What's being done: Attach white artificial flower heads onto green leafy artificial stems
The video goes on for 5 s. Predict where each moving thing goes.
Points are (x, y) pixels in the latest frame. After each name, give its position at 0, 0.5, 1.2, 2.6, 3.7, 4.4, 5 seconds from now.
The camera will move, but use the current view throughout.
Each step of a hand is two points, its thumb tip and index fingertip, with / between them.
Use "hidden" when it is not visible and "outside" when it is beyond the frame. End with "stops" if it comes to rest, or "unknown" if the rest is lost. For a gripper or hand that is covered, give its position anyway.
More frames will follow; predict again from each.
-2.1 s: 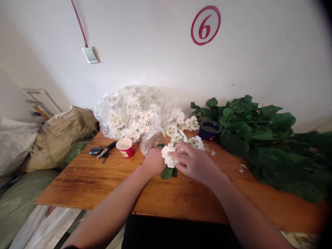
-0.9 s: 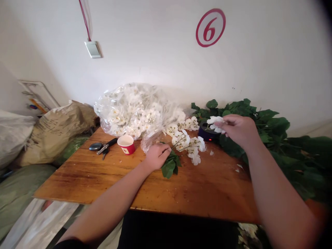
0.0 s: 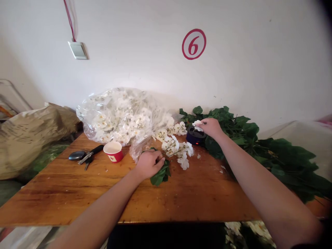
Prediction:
green leafy stem with white blossoms: (161, 172) (161, 172) (160, 173) (160, 172) (162, 171) (163, 172) (160, 154)
white flower head cluster: (198, 125) (197, 126) (174, 148) (177, 148) (178, 152) (174, 153) (164, 133)
left hand: (164, 158)/(160, 162) (164, 160)/(160, 162) (164, 162)/(159, 163) (164, 162)/(159, 163) (164, 159)/(163, 162) (161, 160)/(162, 163) (158, 145)/(156, 146)
right hand: (197, 125)/(200, 127) (195, 125)/(198, 127) (175, 150)/(176, 152) (176, 149)/(178, 151) (176, 158)/(175, 150) (176, 160)/(173, 152) (193, 147)/(195, 144)

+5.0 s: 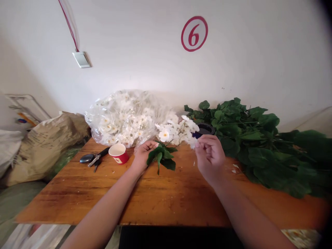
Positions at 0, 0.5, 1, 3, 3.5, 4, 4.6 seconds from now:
green leafy stem with white blossoms: (162, 155) (155, 152) (152, 147) hidden hidden hidden hidden
white flower head cluster: (166, 133) (146, 123) (141, 120) hidden hidden hidden hidden
left hand: (160, 146)/(158, 147) (154, 143)/(153, 143) (144, 139)/(145, 140) (172, 161)/(170, 163) (172, 162)/(171, 163) (167, 153)/(168, 157) (177, 176)/(176, 176)
right hand: (196, 146)/(199, 143) (166, 164)/(168, 166) (152, 187)/(155, 188) unknown

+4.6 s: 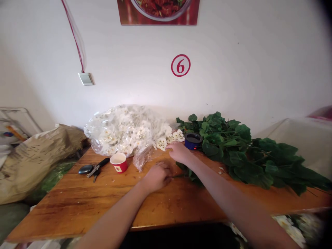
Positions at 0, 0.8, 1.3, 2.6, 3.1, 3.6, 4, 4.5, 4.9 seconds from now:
green leafy stem: (189, 172) (177, 167) (169, 164) (167, 157) (173, 174) (175, 181) (173, 157) (173, 174) (173, 175)
white flower head cluster: (162, 143) (178, 132) (170, 133) (154, 157) (153, 159) (159, 164) (159, 164) (157, 162) (159, 161)
right hand: (172, 152)/(165, 151) (175, 143)/(171, 137) (171, 153)/(164, 143) (167, 171)/(157, 170) (161, 162)/(159, 153) (156, 175)/(161, 152) (155, 175)/(160, 150) (160, 166)/(159, 162) (162, 161)/(166, 166)

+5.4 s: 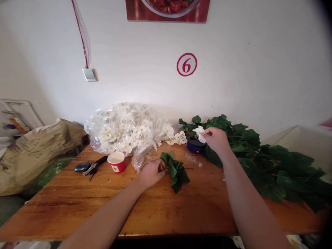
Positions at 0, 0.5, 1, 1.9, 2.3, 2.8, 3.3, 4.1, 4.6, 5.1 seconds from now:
green leafy stem: (175, 172) (175, 171) (175, 171) (174, 169) (171, 157) (170, 167) (169, 170) (168, 177) stops
white flower head cluster: (200, 133) (196, 138) (198, 134) (193, 133) (195, 131) (196, 132) (204, 131) (192, 148) (188, 155) (187, 155)
left hand: (164, 171)/(164, 170) (163, 174)/(165, 172) (164, 174)/(165, 173) (163, 172)/(162, 172) (162, 164)/(161, 168) (157, 167)/(157, 167) unknown
right hand: (201, 133)/(203, 136) (197, 137)/(198, 139) (198, 134)/(199, 136) (193, 133)/(195, 135) (195, 131)/(197, 134) (195, 131)/(198, 133) (204, 130)/(205, 132) (195, 152)/(199, 152) (189, 154)/(192, 156) (188, 155)/(191, 156)

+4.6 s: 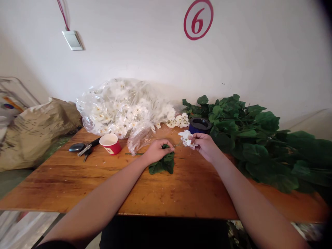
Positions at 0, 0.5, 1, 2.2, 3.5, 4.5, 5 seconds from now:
white flower head cluster: (187, 139) (186, 139) (185, 139) (184, 140) (182, 138) (181, 147) (180, 147)
left hand: (174, 149)/(173, 150) (172, 150)/(172, 150) (172, 150)/(172, 150) (172, 150)/(171, 150) (173, 151)/(172, 152) (171, 156)/(170, 154) (171, 156)/(170, 155)
right hand: (188, 138)/(192, 140) (187, 139)/(191, 141) (187, 140)/(190, 141) (186, 141)/(189, 141) (178, 146)/(182, 140) unknown

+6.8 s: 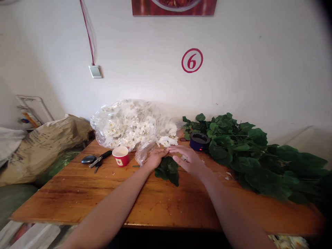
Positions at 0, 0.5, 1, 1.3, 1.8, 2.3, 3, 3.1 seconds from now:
green leafy stem: (168, 169) (168, 176) (168, 176) (168, 175) (169, 174) (168, 168) (169, 160) (167, 160)
white flower head cluster: (186, 158) hidden hidden hidden hidden (191, 161) (194, 158) (192, 157)
white flower head cluster: (168, 142) (174, 156) (174, 154) (175, 154) (177, 151) (195, 140) (206, 128) (201, 129)
left hand: (169, 150)/(168, 157) (174, 162)/(177, 160) (170, 161)/(174, 160) (170, 160)/(172, 163) (175, 159)/(172, 164) (155, 164)/(154, 163) (146, 167)/(150, 170) (145, 167)/(149, 169)
right hand: (175, 157)/(169, 153) (168, 166)/(170, 147) (175, 162)/(171, 142) (178, 162)/(170, 153) (178, 155)/(176, 154) (195, 138)/(194, 138) (202, 129)/(206, 131) (199, 131)/(202, 132)

